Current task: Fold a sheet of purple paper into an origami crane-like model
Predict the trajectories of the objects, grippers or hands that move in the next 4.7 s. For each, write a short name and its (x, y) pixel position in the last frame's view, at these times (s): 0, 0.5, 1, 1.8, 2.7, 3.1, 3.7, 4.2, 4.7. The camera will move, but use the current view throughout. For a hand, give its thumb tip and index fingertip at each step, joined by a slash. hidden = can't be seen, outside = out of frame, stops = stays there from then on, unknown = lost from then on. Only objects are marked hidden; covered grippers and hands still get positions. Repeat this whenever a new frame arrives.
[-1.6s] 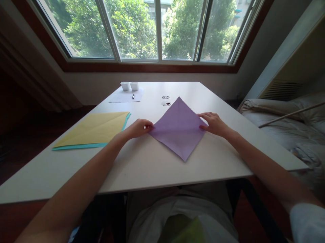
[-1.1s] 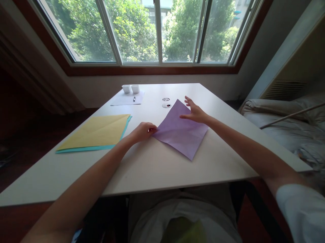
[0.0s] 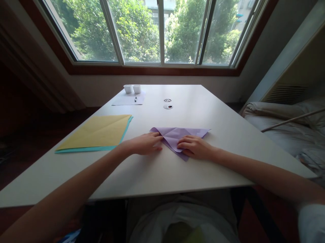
purple origami paper: (181, 138) (180, 139) (180, 140) (180, 140) (181, 140) (181, 140) (181, 140) (190, 141) (176, 145)
left hand: (163, 148)/(165, 141) (155, 144)/(157, 138) (155, 145)/(156, 138) (156, 145)/(157, 137) (164, 145)/(165, 134) (161, 143)/(161, 134) (155, 131)/(152, 131) (165, 128)/(164, 127) (167, 129)/(163, 125)
right hand: (182, 150)/(178, 150) (186, 155)/(179, 155) (188, 158)/(181, 157) (186, 159)/(182, 158) (178, 151)/(170, 151) (179, 151)/(170, 151) (179, 151)/(170, 152) (174, 136)/(169, 127) (165, 123)/(167, 126)

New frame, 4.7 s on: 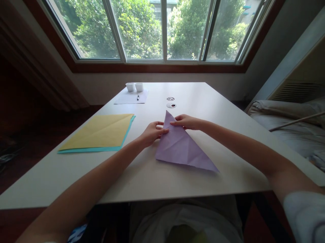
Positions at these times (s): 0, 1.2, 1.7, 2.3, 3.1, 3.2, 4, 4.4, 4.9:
purple origami paper: (180, 147) (187, 157) (187, 158) (187, 156) (183, 149) (183, 149) (177, 145) stops
left hand: (172, 130)/(167, 126) (177, 137)/(176, 134) (178, 139)/(176, 134) (177, 137)/(175, 131) (175, 133)/(173, 125) (175, 133)/(173, 126) (170, 132)/(168, 126) (168, 132)/(165, 126) (163, 132)/(164, 122)
right hand: (169, 123)/(171, 126) (173, 118)/(174, 119) (174, 117)/(174, 118) (175, 113)/(175, 114) (179, 110)/(180, 111) (180, 110)/(181, 111) (177, 116)/(177, 112) (173, 147)/(168, 143) (175, 149)/(168, 144)

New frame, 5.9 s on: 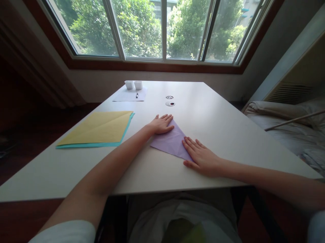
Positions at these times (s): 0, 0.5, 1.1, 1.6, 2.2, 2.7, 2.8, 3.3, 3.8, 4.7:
purple origami paper: (174, 142) (178, 140) (177, 140) (182, 123) (179, 142) (177, 138) (179, 138) (179, 138) (181, 134) (183, 139)
left hand: (174, 127)/(173, 117) (171, 125)/(168, 117) (157, 128)/(157, 125) (166, 127)/(164, 126) (174, 145)/(178, 136) (163, 137)/(164, 126) (165, 139)/(167, 129) (166, 140)/(168, 132) (166, 130)/(162, 127) (171, 137)/(174, 134)
right hand: (183, 163)/(182, 142) (201, 158)/(192, 142) (198, 143)/(197, 144) (199, 118)/(198, 123) (193, 141)/(185, 134) (193, 144)/(187, 134) (194, 143)/(187, 132) (195, 139)/(189, 132) (191, 137)/(194, 137) (193, 136)/(190, 135)

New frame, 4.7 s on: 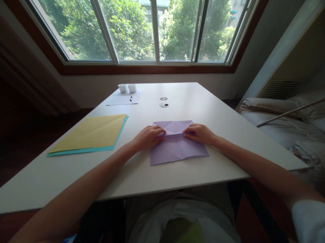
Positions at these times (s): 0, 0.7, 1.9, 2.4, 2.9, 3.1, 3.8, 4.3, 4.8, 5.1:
purple origami paper: (176, 138) (174, 141) (174, 125) (170, 124) (171, 125) (171, 125) (174, 125) (173, 127) (174, 131) (177, 133)
left hand: (164, 138)/(167, 134) (167, 135)/(168, 137) (151, 121)/(150, 122) (158, 120)/(153, 118) (164, 126)/(162, 118) (164, 126)/(164, 119) (161, 127)/(160, 119) (160, 123)/(158, 119) (162, 122)/(160, 121) (168, 127)/(166, 122)
right hand: (185, 135)/(183, 134) (182, 135)/(181, 136) (195, 122)/(195, 123) (189, 122)/(189, 124) (188, 120)/(187, 118) (186, 123)/(186, 114) (192, 122)/(189, 117) (192, 121)/(190, 117) (189, 121)/(189, 120) (188, 121)/(190, 121)

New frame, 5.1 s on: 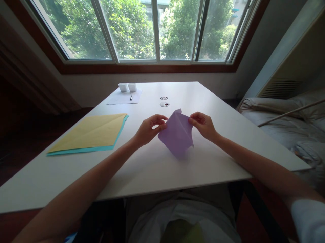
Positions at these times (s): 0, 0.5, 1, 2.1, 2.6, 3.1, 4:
purple origami paper: (177, 133) (177, 141) (170, 140) (176, 153) (177, 148) (183, 137) (172, 131)
left hand: (168, 127)/(167, 122) (167, 130)/(165, 130) (169, 127)/(165, 129) (174, 134)/(172, 129) (171, 132)/(168, 129) (169, 138)/(171, 139) (164, 140)/(172, 137)
right hand: (189, 120)/(190, 121) (183, 128)/(184, 128) (182, 133)/(178, 133) (178, 137)/(178, 138) (181, 140)/(179, 132) (185, 129)/(183, 124) (184, 135)/(178, 133)

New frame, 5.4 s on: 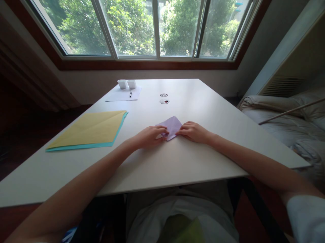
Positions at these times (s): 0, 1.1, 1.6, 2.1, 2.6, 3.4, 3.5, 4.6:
purple origami paper: (171, 128) (176, 146) (177, 148) (177, 151) (179, 155) (175, 156) (175, 157) (178, 156)
left hand: (166, 137)/(169, 133) (173, 127)/(172, 127) (174, 128)/(171, 128) (174, 129)/(173, 132) (175, 130)/(174, 132) (176, 130)/(174, 132) (177, 131)/(174, 133) (179, 136)/(175, 137)
right hand: (181, 134)/(176, 135) (180, 132)/(178, 130) (177, 132)/(173, 129) (176, 134)/(172, 131) (177, 131)/(177, 132) (176, 133)/(177, 134) (176, 134)/(176, 134) (178, 131)/(178, 128)

